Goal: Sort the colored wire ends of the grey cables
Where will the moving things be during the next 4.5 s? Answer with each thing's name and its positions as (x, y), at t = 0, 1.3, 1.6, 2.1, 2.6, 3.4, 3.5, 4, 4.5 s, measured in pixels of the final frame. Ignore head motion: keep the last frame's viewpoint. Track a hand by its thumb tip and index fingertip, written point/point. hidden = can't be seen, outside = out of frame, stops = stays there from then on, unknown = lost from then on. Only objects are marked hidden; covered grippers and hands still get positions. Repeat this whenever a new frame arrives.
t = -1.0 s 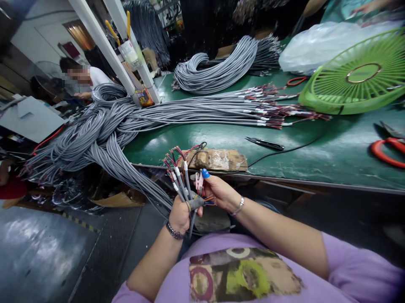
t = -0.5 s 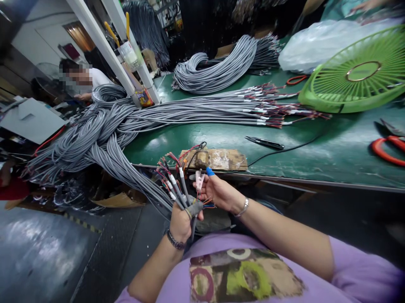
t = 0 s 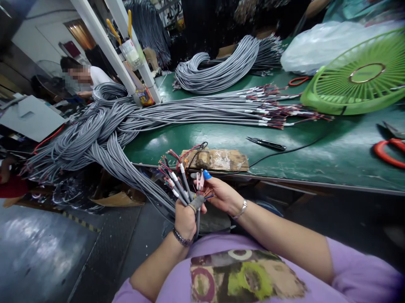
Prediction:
bunch of grey cables with colored wire ends: (184, 192) (177, 196) (183, 192) (175, 199) (182, 194) (176, 196) (177, 196) (179, 196) (177, 204)
left hand: (203, 193)/(203, 208) (197, 196)/(198, 209) (203, 194)/(203, 207) (196, 200)/(198, 213) (202, 196)/(202, 207) (196, 195)/(199, 205) (196, 194)/(199, 205) (199, 195)/(201, 208) (197, 203)/(201, 216)
right hand: (202, 169)/(197, 179) (201, 170)/(197, 179) (201, 168)/(197, 178) (203, 168)/(198, 178) (200, 169)/(197, 177) (203, 173)/(198, 180) (203, 172)/(199, 179) (202, 172)/(196, 178) (201, 200)/(199, 201)

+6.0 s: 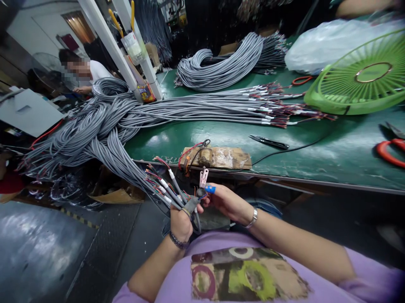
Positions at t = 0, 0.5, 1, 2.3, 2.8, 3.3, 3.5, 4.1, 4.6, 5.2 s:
bunch of grey cables with colored wire ends: (175, 197) (182, 190) (184, 189) (182, 193) (189, 199) (182, 196) (184, 195) (177, 197) (178, 199) (184, 198)
left hand: (196, 197)/(198, 206) (203, 193)/(204, 203) (204, 193)/(206, 206) (202, 194)/(205, 206) (207, 203)/(210, 215) (202, 197)/(202, 203) (204, 198)/(204, 205) (197, 197)/(199, 206) (199, 199)/(200, 205) (204, 202)/(203, 209)
right hand: (204, 188)/(204, 194) (207, 169)/(203, 179) (207, 169)/(203, 177) (206, 166)/(200, 176) (202, 198)/(204, 199) (210, 192)/(209, 193) (202, 197)/(207, 201) (199, 196)/(204, 199) (193, 198)/(197, 199) (194, 196)/(199, 198)

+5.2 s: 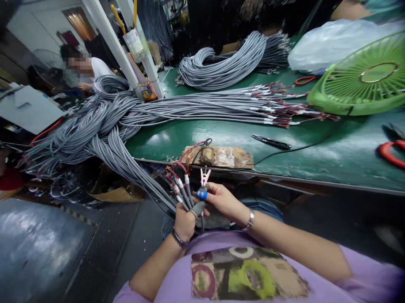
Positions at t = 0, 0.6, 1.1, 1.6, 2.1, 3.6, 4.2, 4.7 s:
bunch of grey cables with colored wire ends: (185, 197) (179, 194) (181, 190) (187, 184) (187, 184) (182, 196) (181, 197) (183, 190)
left hand: (205, 201)/(204, 208) (200, 197)/(200, 204) (203, 198)/(202, 205) (208, 193)/(206, 199) (209, 193)/(207, 198) (202, 198)/(203, 208) (200, 197)/(201, 206) (204, 191)/(204, 200)
right hand: (196, 194)/(201, 197) (199, 195)/(201, 189) (208, 170)/(203, 180) (206, 167)/(201, 175) (207, 166)/(201, 175) (200, 196)/(203, 198) (203, 195)/(208, 199) (206, 171)/(204, 182)

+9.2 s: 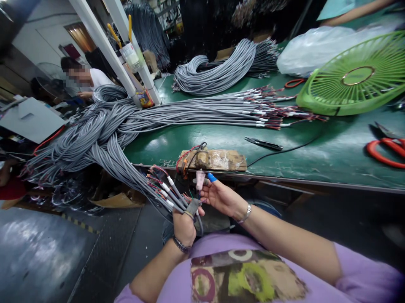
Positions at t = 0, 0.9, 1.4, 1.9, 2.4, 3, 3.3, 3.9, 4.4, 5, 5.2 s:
bunch of grey cables with colored wire ends: (176, 199) (176, 196) (184, 191) (176, 199) (177, 200) (179, 200) (174, 199) (176, 193) stops
left hand: (196, 198)/(199, 207) (197, 197)/(199, 206) (203, 194)/(203, 204) (196, 199)/(198, 208) (196, 201)/(198, 209) (198, 202)/(200, 212) (196, 201)/(199, 210) (198, 196)/(200, 203) stops
right hand: (207, 174)/(200, 184) (205, 172)/(201, 182) (201, 169)/(201, 180) (206, 203)/(204, 197) (203, 200)/(204, 198) (197, 197)/(202, 201) (197, 198)/(202, 199) (202, 171)/(197, 180) (204, 170)/(199, 181) (200, 173)/(197, 181) (199, 173)/(197, 178)

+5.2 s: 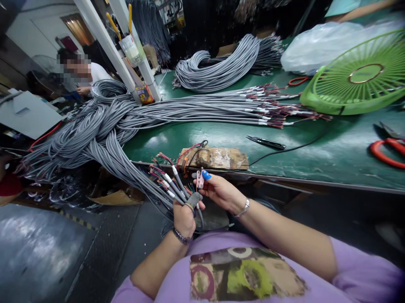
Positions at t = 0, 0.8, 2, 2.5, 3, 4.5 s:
bunch of grey cables with colored wire ends: (178, 191) (179, 196) (179, 191) (180, 192) (176, 196) (183, 219)
left hand: (199, 192)/(201, 201) (199, 198)/(201, 209) (198, 190)/(202, 201) (200, 190)/(203, 204) (197, 196)/(200, 203) (202, 232)/(203, 222)
right hand: (200, 171)/(197, 177) (197, 196)/(197, 196) (201, 169)/(197, 175) (202, 169)/(198, 177) (209, 170)/(203, 182) (192, 222)/(195, 223)

